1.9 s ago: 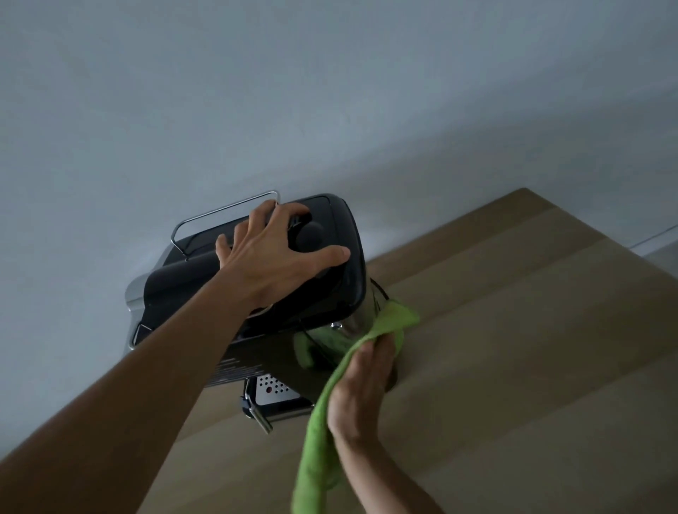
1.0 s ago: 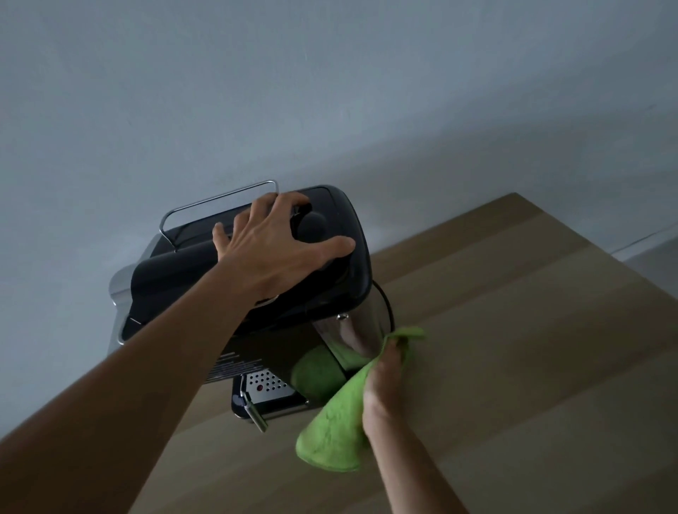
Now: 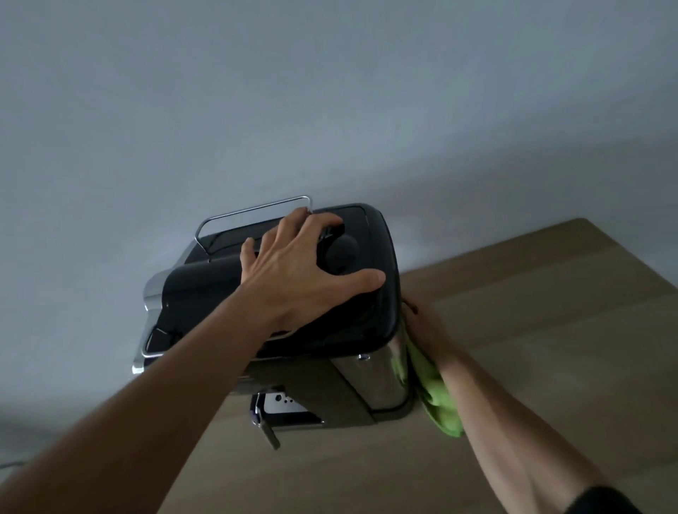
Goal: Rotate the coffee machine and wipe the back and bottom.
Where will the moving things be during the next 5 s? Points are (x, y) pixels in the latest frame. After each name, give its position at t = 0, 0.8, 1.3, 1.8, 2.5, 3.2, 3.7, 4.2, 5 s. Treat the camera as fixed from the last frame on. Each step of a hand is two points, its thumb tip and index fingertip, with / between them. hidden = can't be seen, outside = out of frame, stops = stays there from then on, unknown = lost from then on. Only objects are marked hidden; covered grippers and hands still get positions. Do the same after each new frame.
black espresso machine: (286, 318) (285, 342) (291, 334) (286, 336) (294, 350) (287, 346) (279, 371) (289, 348) (295, 348)
green cloth: (430, 384) (390, 382) (362, 426) (363, 421) (530, 468) outside stops
left hand: (381, 273)/(346, 217) (345, 329)/(331, 226) (353, 315)/(335, 222) (354, 310)/(332, 219) (355, 313)/(329, 220) (266, 239)/(234, 208) (207, 318)/(190, 260) (220, 366)/(184, 290) (238, 387)/(185, 286)
right hand: (391, 300)/(381, 292) (383, 340)/(428, 312) (406, 368)/(429, 355) (415, 360)/(435, 355) (474, 461)/(475, 448) (283, 305)/(407, 278) (323, 295)/(373, 246) (342, 248)/(339, 204) (363, 267)/(348, 219)

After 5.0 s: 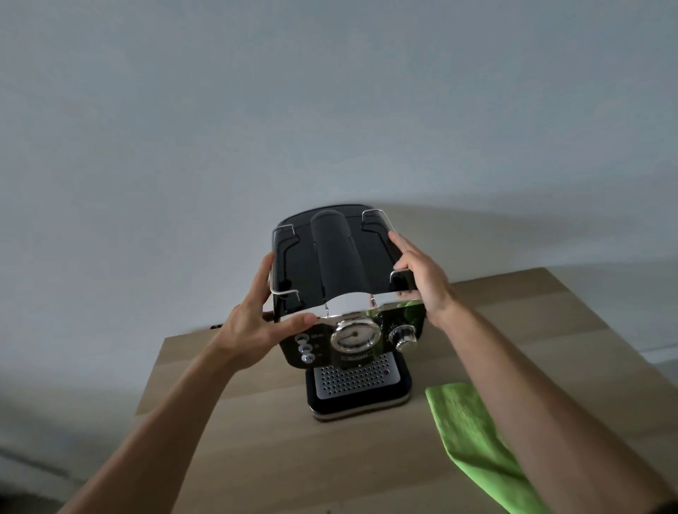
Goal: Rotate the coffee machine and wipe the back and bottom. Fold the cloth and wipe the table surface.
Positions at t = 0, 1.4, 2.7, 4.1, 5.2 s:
black espresso machine: (347, 307) (352, 296) (349, 296) (343, 307) (328, 299)
green cloth: (477, 445) (366, 403) (362, 406) (494, 480) (517, 505)
left hand: (316, 320)/(287, 251) (349, 279)/(333, 238) (348, 282)/(334, 240) (353, 278)/(335, 241) (448, 454)/(455, 424)
right hand: (396, 261)/(387, 229) (316, 418)/(314, 397) (299, 402)/(301, 369) (449, 427)/(457, 396) (537, 498)/(557, 453)

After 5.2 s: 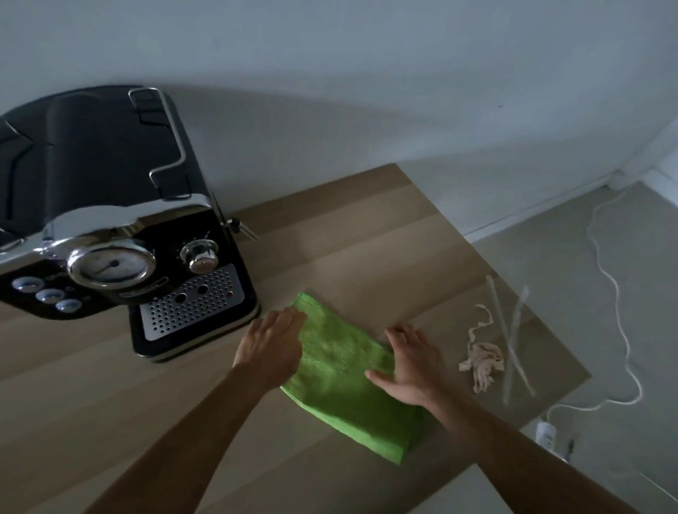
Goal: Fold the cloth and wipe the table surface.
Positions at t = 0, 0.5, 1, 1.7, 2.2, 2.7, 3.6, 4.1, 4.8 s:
green cloth: (347, 379) (341, 379) (325, 281) (324, 361) (328, 358) (326, 366) (325, 387) (326, 375) (325, 367)
left hand: (294, 355)/(301, 327) (308, 347)/(316, 319) (279, 308)/(271, 300) (269, 430)/(262, 404) (258, 389)/(260, 391) (249, 407)/(254, 403) (256, 413)/(252, 406) (259, 363)/(257, 332) (249, 348)/(257, 343)
right hand: (365, 368)/(386, 327) (374, 358)/(376, 349) (369, 276)/(358, 263) (376, 371)/(369, 350) (382, 349)/(382, 343) (404, 399)/(392, 390) (372, 415)/(372, 408) (360, 375)/(359, 322) (263, 433)/(267, 418)

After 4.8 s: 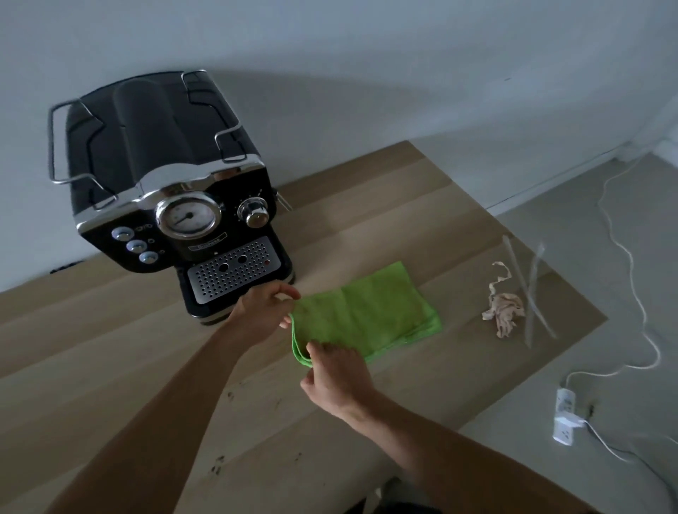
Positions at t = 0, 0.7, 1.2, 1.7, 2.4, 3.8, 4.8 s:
green cloth: (362, 316) (386, 313) (387, 320) (431, 251) (419, 182) (411, 158) (383, 166)
left hand: (293, 302)/(300, 298) (398, 264)/(396, 259) (386, 278)/(382, 271) (400, 229)/(390, 229) (385, 173)/(374, 171) (368, 215)/(347, 202) (362, 240)/(341, 225)
right hand: (312, 373)/(314, 362) (422, 302)/(427, 309) (420, 303)/(423, 297) (446, 213)/(449, 204) (400, 186)/(397, 169) (388, 163)/(389, 146) (366, 173)/(360, 156)

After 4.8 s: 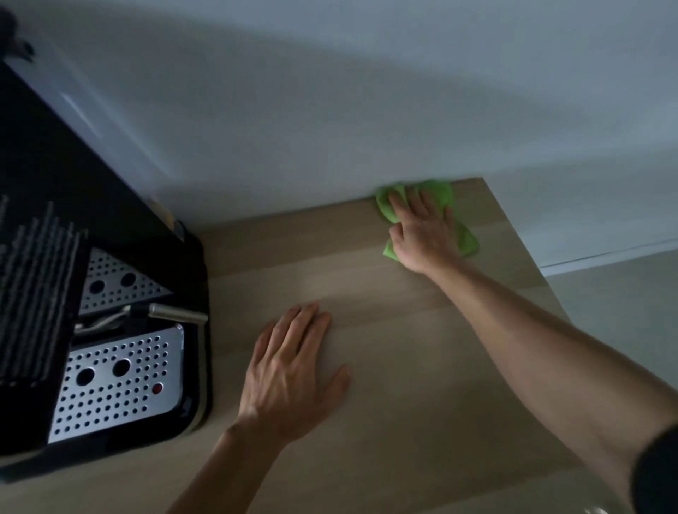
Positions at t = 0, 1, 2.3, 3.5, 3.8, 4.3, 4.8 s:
green cloth: (426, 219) (340, 270) (277, 302) (268, 336) (417, 265) (354, 333) (463, 326)
left hand: (346, 369)/(323, 318) (318, 430)/(296, 367) (296, 469)/(272, 395) (278, 502)/(263, 425) (286, 502)/(270, 438) (287, 501)/(272, 439) (288, 508)/(271, 439)
right hand: (395, 226)/(393, 193) (324, 284)/(304, 266) (259, 317)/(233, 301) (253, 356)/(229, 339) (413, 263)/(394, 238) (344, 340)/(324, 307) (425, 331)/(422, 287)

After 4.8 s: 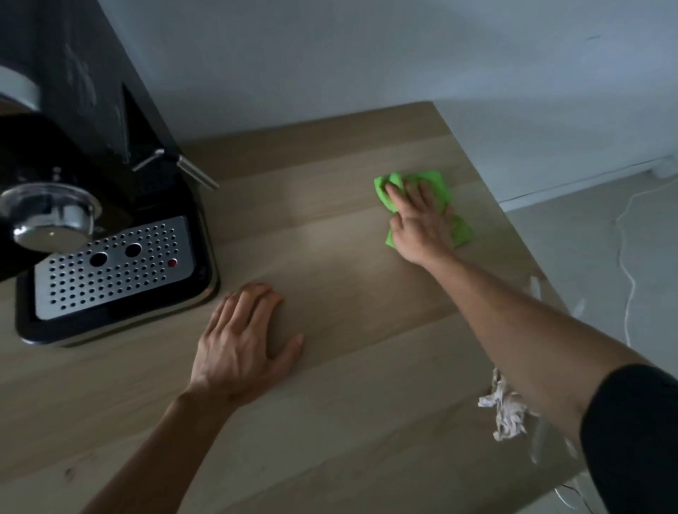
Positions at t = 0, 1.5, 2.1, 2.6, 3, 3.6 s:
green cloth: (422, 210) (418, 289) (287, 258) (266, 234) (342, 317) (383, 313)
left hand: (299, 338)/(276, 301) (291, 368)/(268, 320) (282, 383)/(262, 333) (279, 393)/(259, 341) (276, 434)/(261, 377) (277, 422)/(266, 374)
right hand: (392, 217)/(388, 185) (386, 304)/(381, 259) (275, 277)/(247, 265) (251, 252)/(222, 234) (340, 320)/(308, 295) (354, 329)/(346, 283)

